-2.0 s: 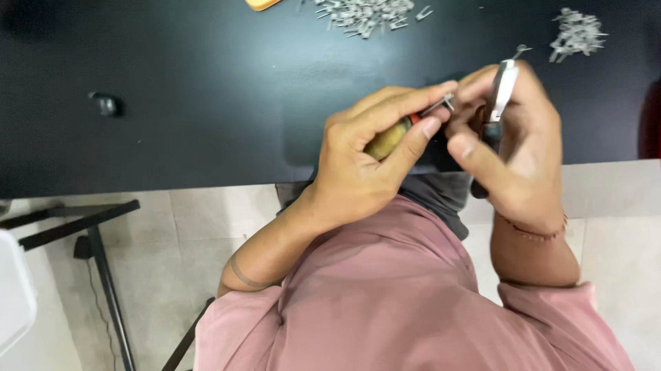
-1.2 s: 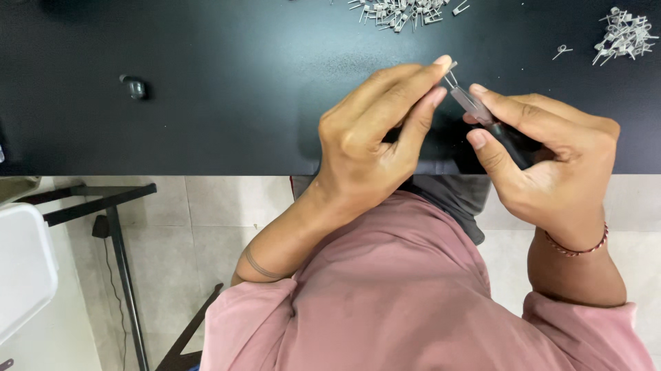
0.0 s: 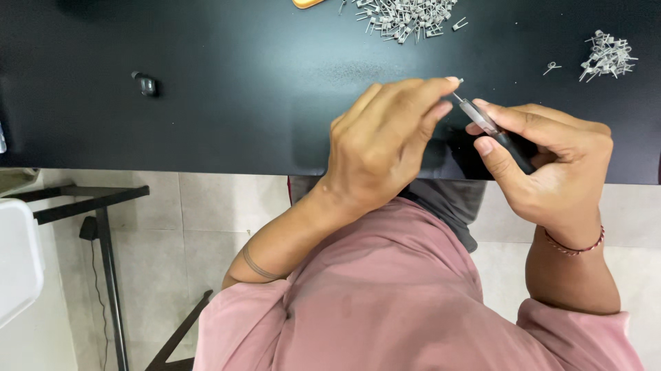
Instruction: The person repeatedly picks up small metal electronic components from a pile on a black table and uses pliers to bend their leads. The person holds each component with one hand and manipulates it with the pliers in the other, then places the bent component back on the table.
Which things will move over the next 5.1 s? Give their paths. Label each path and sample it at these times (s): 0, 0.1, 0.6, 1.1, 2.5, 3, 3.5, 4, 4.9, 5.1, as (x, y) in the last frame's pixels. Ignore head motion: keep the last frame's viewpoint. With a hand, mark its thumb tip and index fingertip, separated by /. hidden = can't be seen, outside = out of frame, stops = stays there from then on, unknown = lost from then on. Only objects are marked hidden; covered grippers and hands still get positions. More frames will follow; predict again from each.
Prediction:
black-handled pliers: (499, 135) (497, 138) (496, 133) (498, 139) (522, 176) (521, 172) (522, 164) (514, 162) (500, 157) (502, 165)
wooden-handled awl with red collar: (399, 120) (399, 121) (400, 130) (400, 140) hidden (420, 154) (419, 165) (397, 154) (399, 147) (399, 147)
small coiled metal component with two leads: (458, 89) (455, 95) (459, 92) (459, 105) (468, 137) (464, 142) (463, 148) (457, 133) (449, 140) (446, 149)
left hand: (443, 103)/(451, 84) (437, 113)/(447, 88) (443, 99)/(453, 87) (438, 115)/(454, 95) (451, 139)/(455, 128) (460, 153)/(450, 129) (457, 155)/(454, 149) (444, 140)/(446, 130) (443, 133)/(448, 132) (445, 141)/(450, 140)
right hand: (475, 132)/(481, 105) (474, 137)/(480, 113) (472, 131)/(477, 105) (474, 136)/(477, 112) (495, 162)/(515, 137) (491, 158)/(511, 134) (489, 152)/(502, 132) (480, 159)/(494, 130) (469, 161)/(480, 126) (477, 156)/(490, 136)

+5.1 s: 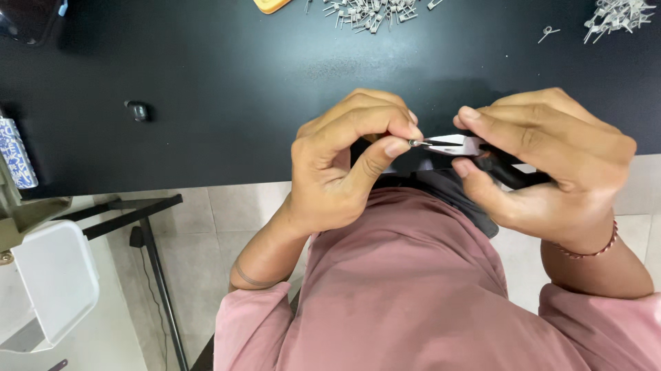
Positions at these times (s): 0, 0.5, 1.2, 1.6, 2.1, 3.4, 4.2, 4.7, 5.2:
black-handled pliers: (483, 153) (477, 158) (493, 142) (474, 111) (472, 138) (457, 166) (464, 164) (478, 108) (567, 73)
wooden-handled awl with red collar: (362, 148) (364, 147) (367, 147) (367, 154) (352, 153) (347, 151) (353, 140) (351, 142) (335, 94)
small coiled metal component with two leads: (415, 143) (417, 147) (425, 128) (428, 124) (425, 148) (422, 134) (422, 128) (420, 128) hidden
left hand: (401, 138)/(412, 135) (408, 142)/(416, 138) (408, 126)/(414, 123) (417, 129)/(420, 110) (412, 140)/(423, 134) (403, 132)/(406, 129) (410, 120)/(418, 117) (407, 124)/(419, 115) (372, 71)/outside
right hand: (456, 145)/(466, 122) (453, 149)/(461, 131) (465, 145)/(469, 107) (430, 121)/(450, 104) (432, 149)/(449, 124) (448, 144)/(452, 133) (441, 153)/(470, 130) (462, 109)/(475, 73) (558, 79)/(565, 63)

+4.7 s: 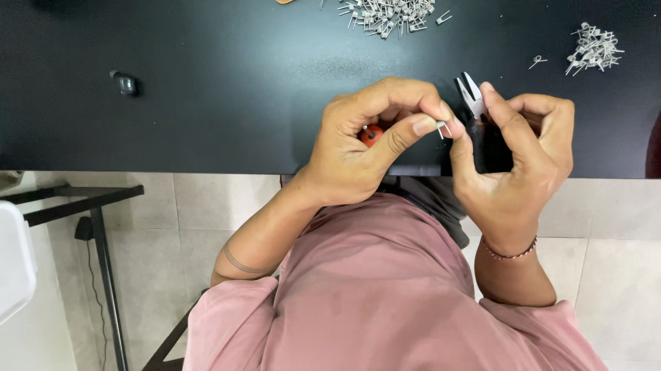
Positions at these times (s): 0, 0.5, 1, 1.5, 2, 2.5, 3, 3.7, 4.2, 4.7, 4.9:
black-handled pliers: (481, 120) (562, 97) (567, 75) (551, 113) (485, 124) (480, 131) (480, 125) (485, 124) (483, 129) stops
wooden-handled awl with red collar: (372, 135) (355, 88) (390, 100) (422, 141) (389, 121) (384, 123) (397, 99) (399, 108) (387, 121) (399, 146) (404, 146)
small coiled metal component with two leads: (537, 60) (537, 60) (536, 55) (489, 99) (446, 83) (442, 87) (434, 70) (441, 80) (440, 91) (440, 105) (441, 103)
left hand: (431, 122)/(442, 116) (393, 70)/outside (410, 98)/(434, 60) (462, 132)/(480, 91) (433, 105)/(444, 77) (428, 106)/(439, 79) (420, 79)/(425, 68) (434, 100)/(433, 74) (429, 112)/(429, 85) (418, 117)/(442, 102) (417, 114)/(440, 97)
right hand: (465, 120)/(483, 87) (553, 101)/(562, 87) (549, 55)/(544, 63) (489, 92)/(500, 95) (462, 133)/(474, 104) (455, 127)/(466, 94) (460, 125)/(466, 97) (465, 124)/(469, 97) (459, 130)/(466, 103) stops

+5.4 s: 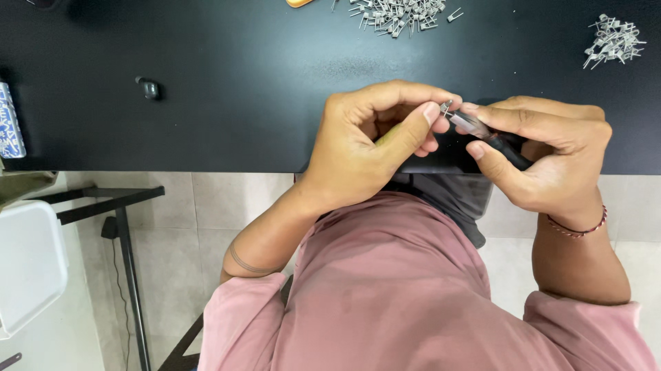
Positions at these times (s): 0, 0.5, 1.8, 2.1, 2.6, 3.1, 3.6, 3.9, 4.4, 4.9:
black-handled pliers: (490, 136) (493, 145) (526, 144) (524, 141) (515, 139) (494, 131) (483, 106) (495, 111) (487, 149) (500, 153)
wooden-handled awl with red collar: hidden hidden (411, 183) (402, 169) (392, 146) (391, 145) (389, 143) (393, 137) (391, 126) (388, 123)
small coiled metal component with two leads: (445, 107) (449, 110) (450, 145) (449, 132) (443, 134) (443, 122) (452, 119) (462, 137) (442, 132) (443, 118)
left hand: (430, 111)/(452, 103) (435, 105)/(445, 98) (439, 149)/(444, 141) (436, 136)/(437, 116) (437, 132)/(439, 127) (435, 121)/(442, 118) (442, 119)/(446, 114) (449, 134)/(461, 126) (433, 124)/(437, 119) (429, 116)/(434, 108)
right hand: (467, 136)/(470, 112) (470, 150)/(481, 117) (477, 149)/(484, 125) (479, 153)/(485, 124) (468, 147)/(480, 123) (464, 146)/(467, 113) (454, 122)/(470, 106) (466, 140)/(474, 116) (463, 145)/(480, 130) (480, 148)/(489, 130)

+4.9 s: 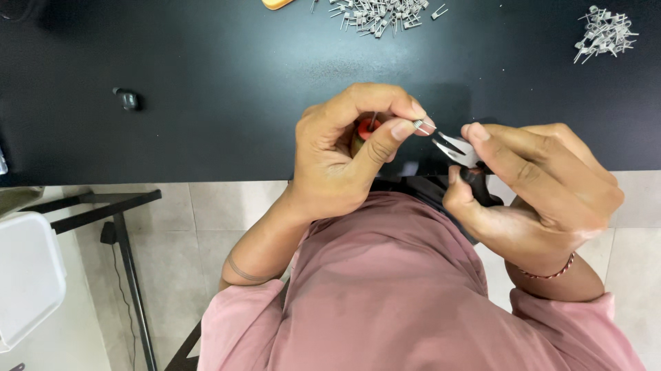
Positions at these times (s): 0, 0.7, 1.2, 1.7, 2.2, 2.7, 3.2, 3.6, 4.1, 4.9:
black-handled pliers: (478, 167) (465, 167) (461, 168) (475, 103) (490, 98) stops
wooden-handled awl with red collar: (367, 132) (371, 129) (374, 127) (377, 123) (366, 133) (388, 172) (390, 163) (389, 156) (383, 126) (377, 61)
red-handled snips: hidden hidden hidden outside outside outside (506, 280) (500, 257) (537, 226) outside
small coiled metal component with two leads: (422, 126) (430, 126) (431, 127) (430, 120) (431, 109) (449, 142) (452, 138) (453, 129) (447, 68) (393, 28)
left hand: (408, 124)/(414, 116) (412, 121)/(421, 117) (416, 122)/(429, 118) (417, 121)/(426, 109) (410, 111)/(416, 103) (423, 145)/(425, 146) (429, 138)/(430, 138) (430, 133)/(430, 133) (427, 85)/(432, 85) (359, 85)/(395, 45)
right hand: (467, 151)/(474, 134) (459, 152)/(475, 134) (453, 154)/(482, 133) (464, 107)/(473, 70) outside outside (472, 237)/(424, 186) (466, 220)/(425, 177) (500, 186)/(455, 145) outside

